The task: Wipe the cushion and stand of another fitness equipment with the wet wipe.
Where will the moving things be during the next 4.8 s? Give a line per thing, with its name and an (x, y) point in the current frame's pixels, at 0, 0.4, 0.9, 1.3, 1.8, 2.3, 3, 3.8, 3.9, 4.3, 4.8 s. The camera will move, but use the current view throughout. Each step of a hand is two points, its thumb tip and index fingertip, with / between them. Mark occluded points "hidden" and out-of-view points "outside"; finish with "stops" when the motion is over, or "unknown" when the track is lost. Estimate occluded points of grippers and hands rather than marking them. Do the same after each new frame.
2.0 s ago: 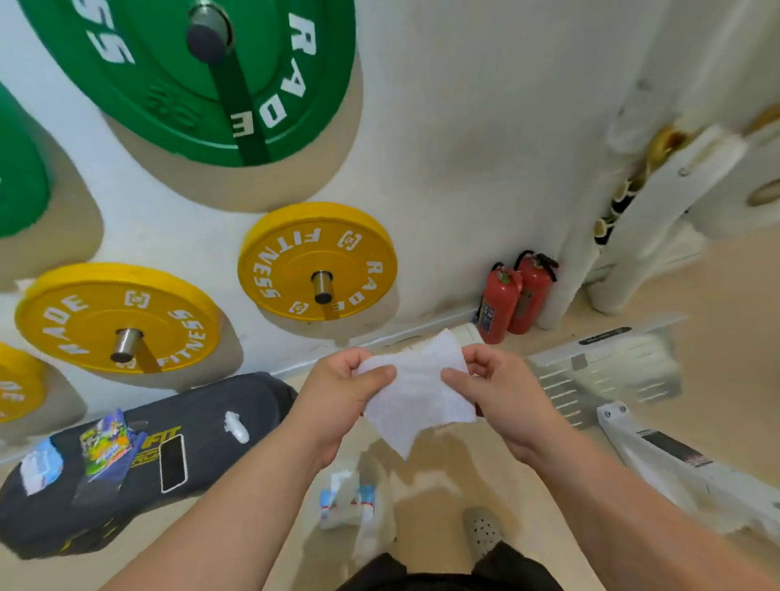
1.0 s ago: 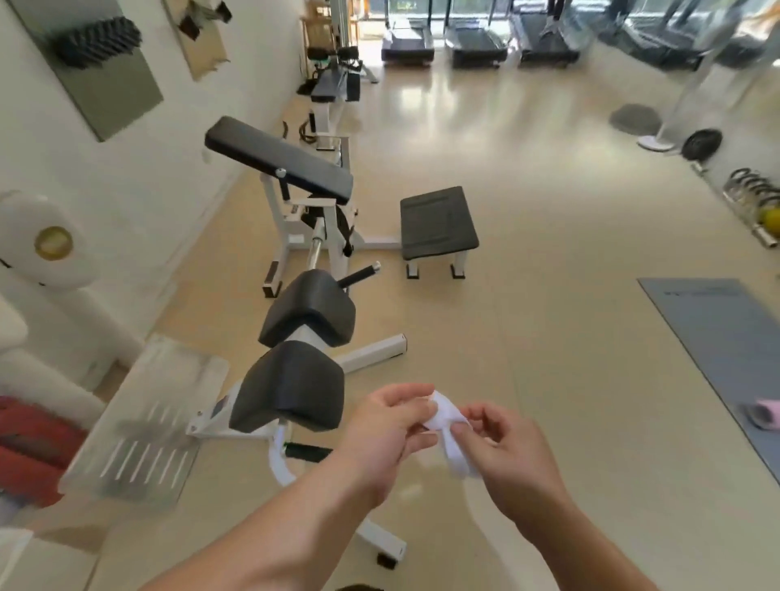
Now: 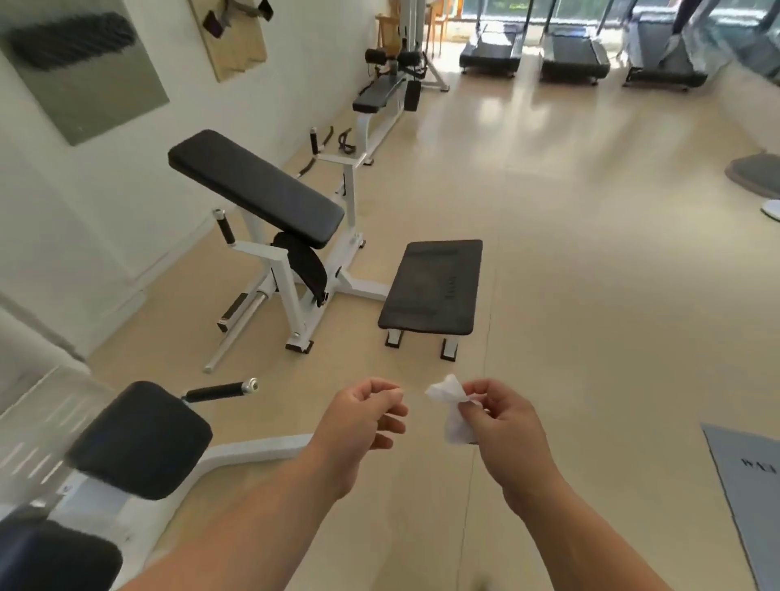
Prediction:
white wet wipe: (453, 407) (432, 266) (346, 183) (323, 137) (255, 116) (230, 134) (203, 141) (200, 129) (196, 127) (204, 130) (190, 128)
left hand: (396, 393)/(399, 393) (370, 279)/(372, 286) (314, 182)/(318, 190) (287, 148)/(289, 158) (229, 120)/(229, 127) (210, 152)/(186, 145) (217, 175)/(182, 157) stops
right hand: (464, 402)/(453, 400) (437, 263)/(430, 258) (347, 181)/(344, 179) (319, 130)/(320, 133) (253, 108)/(254, 112) (227, 129)/(229, 131) (208, 154)/(203, 145) (205, 144)/(203, 133) (195, 142)/(196, 133) (210, 146)/(206, 135) (195, 144)/(190, 133)

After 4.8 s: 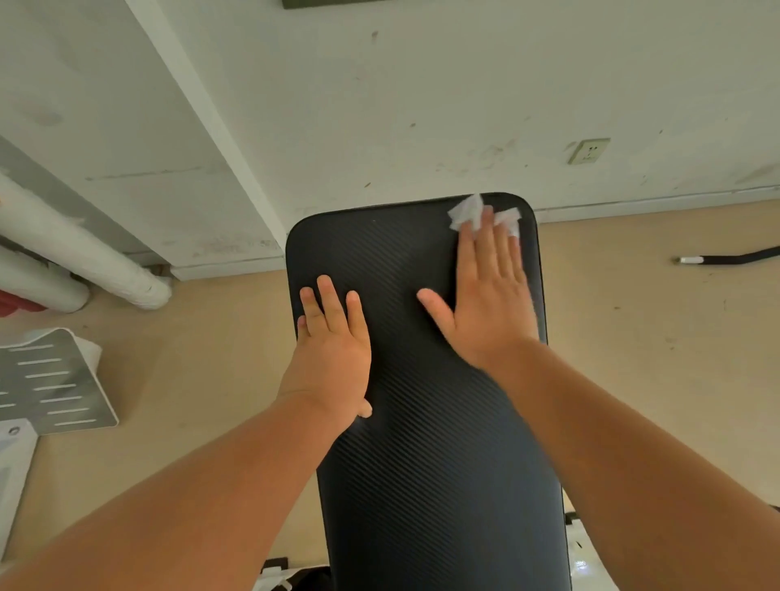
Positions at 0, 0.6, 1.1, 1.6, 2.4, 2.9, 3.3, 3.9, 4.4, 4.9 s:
white wet wipe: (478, 214) (404, 227) (451, 227) (467, 248) (419, 319) (480, 333) (434, 365) (525, 406) (437, 468) (478, 497)
left hand: (372, 404)/(345, 289) (367, 407)/(347, 329) (333, 461)/(334, 395) (329, 452)/(332, 393) (338, 469)/(331, 394) (345, 486)/(331, 397) (347, 488)/(331, 398) (342, 490)/(335, 400) stops
right hand: (419, 283)/(469, 219) (387, 299)/(405, 226) (384, 270)/(442, 220) (406, 291)/(467, 247) (400, 383)/(419, 323) (433, 391)/(476, 338) (413, 444)/(435, 370) (453, 444)/(519, 399) (403, 548)/(436, 470) (435, 579)/(475, 496)

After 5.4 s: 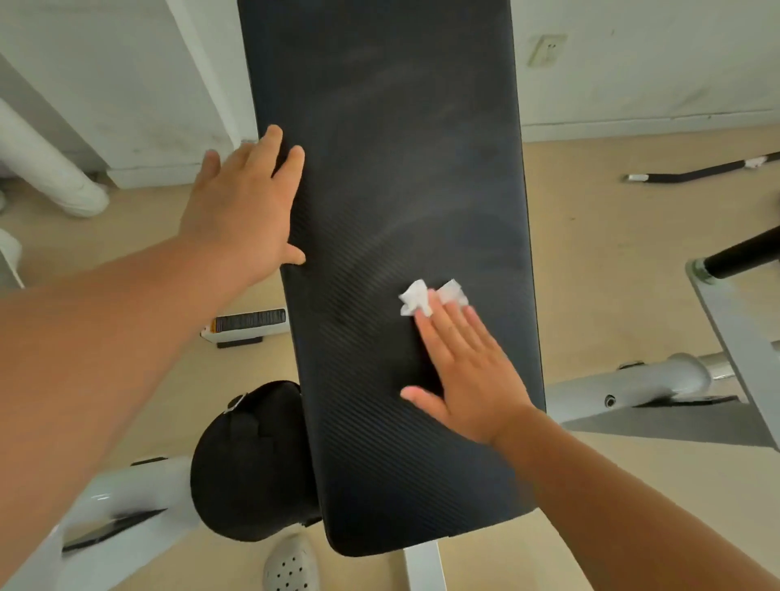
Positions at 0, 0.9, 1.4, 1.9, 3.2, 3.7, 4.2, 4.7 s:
white wet wipe: (428, 296) (471, 337) (496, 373) (462, 401) (360, 468) (415, 476) (444, 496) (470, 491)
left hand: (303, 257)/(297, 141) (407, 485)/(357, 376) (407, 489)/(357, 385) (390, 543)/(355, 460) (310, 506)/(316, 507) (357, 492)/(362, 455) (384, 490)/(386, 453) (383, 495)/(385, 450)
right hand: (403, 382)/(425, 305) (444, 420)/(462, 340) (457, 451)/(484, 377) (439, 474)/(460, 408) (373, 552)/(352, 484) (411, 559)/(421, 483) (435, 580)/(447, 502) (449, 568)/(471, 496)

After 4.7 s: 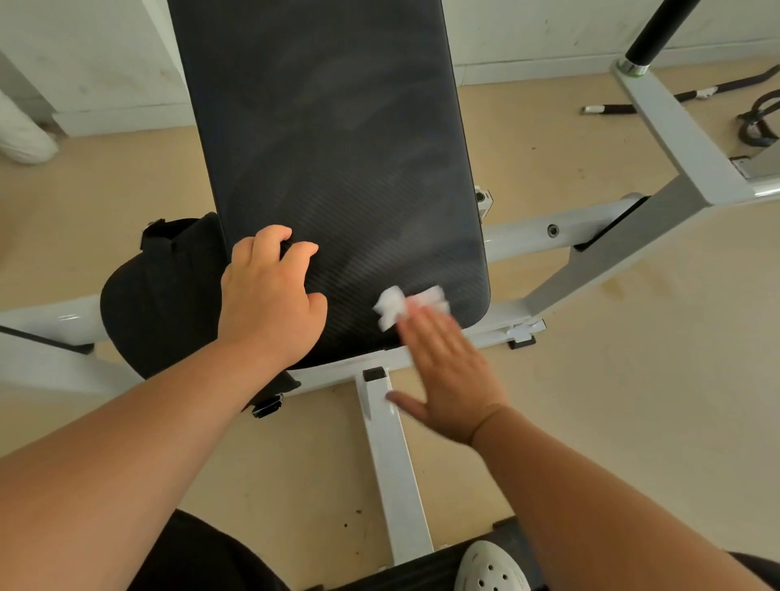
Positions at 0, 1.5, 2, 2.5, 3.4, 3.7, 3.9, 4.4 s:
white wet wipe: (406, 305) (348, 233) (355, 251) (390, 249) (535, 251) (524, 220) (495, 238) (486, 229)
left hand: (304, 292)/(304, 248) (280, 275)/(293, 241) (347, 254)/(351, 223) (366, 221)/(358, 236) (486, 208)/(471, 182) (475, 221)/(464, 184) (471, 219)/(462, 180) (473, 217)/(464, 176)
right hand: (387, 385)/(407, 312) (334, 307)/(351, 237) (364, 263)/(356, 235) (405, 236)/(392, 242) (546, 229)/(540, 246) (533, 201)/(521, 209) (511, 212)/(511, 220) (484, 252)/(483, 227)

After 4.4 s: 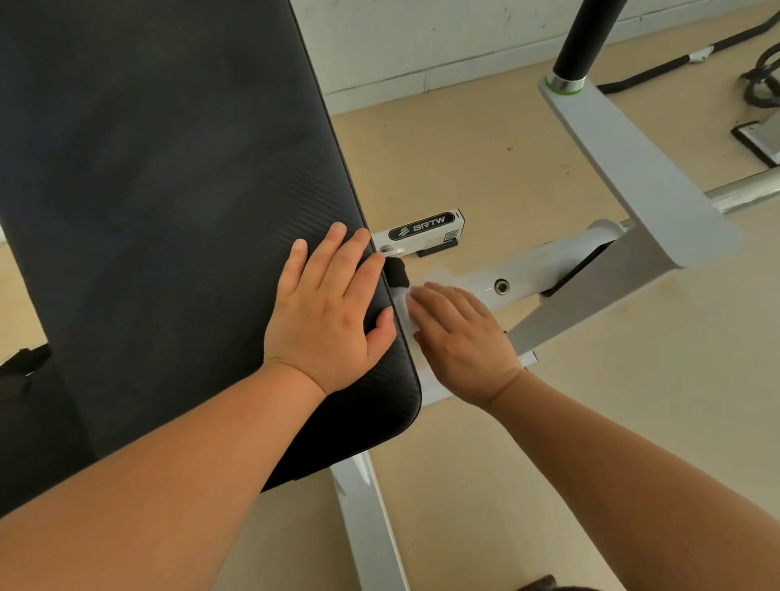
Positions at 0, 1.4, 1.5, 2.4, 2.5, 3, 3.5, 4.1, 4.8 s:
white wet wipe: (418, 296) (458, 273) (447, 279) (498, 291) (516, 275) (488, 267) (441, 303) (490, 270) (438, 287)
right hand: (419, 325)/(414, 294) (408, 342)/(440, 278) (415, 345)/(441, 280) (430, 307)/(487, 282) (460, 273)/(511, 261) (434, 325)/(466, 269) (425, 369)/(410, 308) (456, 332)/(468, 268) (415, 366)/(411, 296)

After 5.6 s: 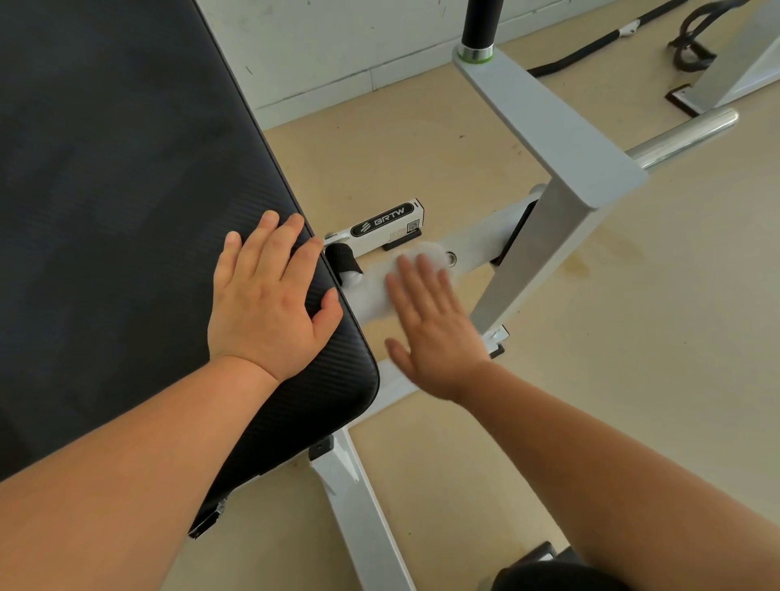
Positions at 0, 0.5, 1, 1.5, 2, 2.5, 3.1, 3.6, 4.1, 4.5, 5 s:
white wet wipe: (414, 261) (404, 258) (622, 148) (554, 83) (615, 125) (573, 94) (522, 43) (563, 92) (592, 101) (593, 116) (553, 88)
left hand: (325, 286)/(305, 241) (328, 292)/(306, 249) (515, 243)/(509, 125) (478, 206)/(535, 106) (481, 206)/(524, 112) (447, 149)/(516, 73) (433, 164)/(449, 67) (450, 165)/(498, 90) (463, 150)/(489, 108) (468, 151)/(487, 97) (475, 164)/(495, 99)
right hand: (389, 335)/(394, 271) (417, 287)/(394, 275) (555, 225)/(579, 171) (510, 203)/(536, 91) (540, 270)/(569, 143) (518, 227)/(540, 114) (456, 159)/(487, 63) (509, 213)/(537, 111) (534, 208)/(574, 116) (548, 225)/(580, 120) (513, 187)/(526, 101)

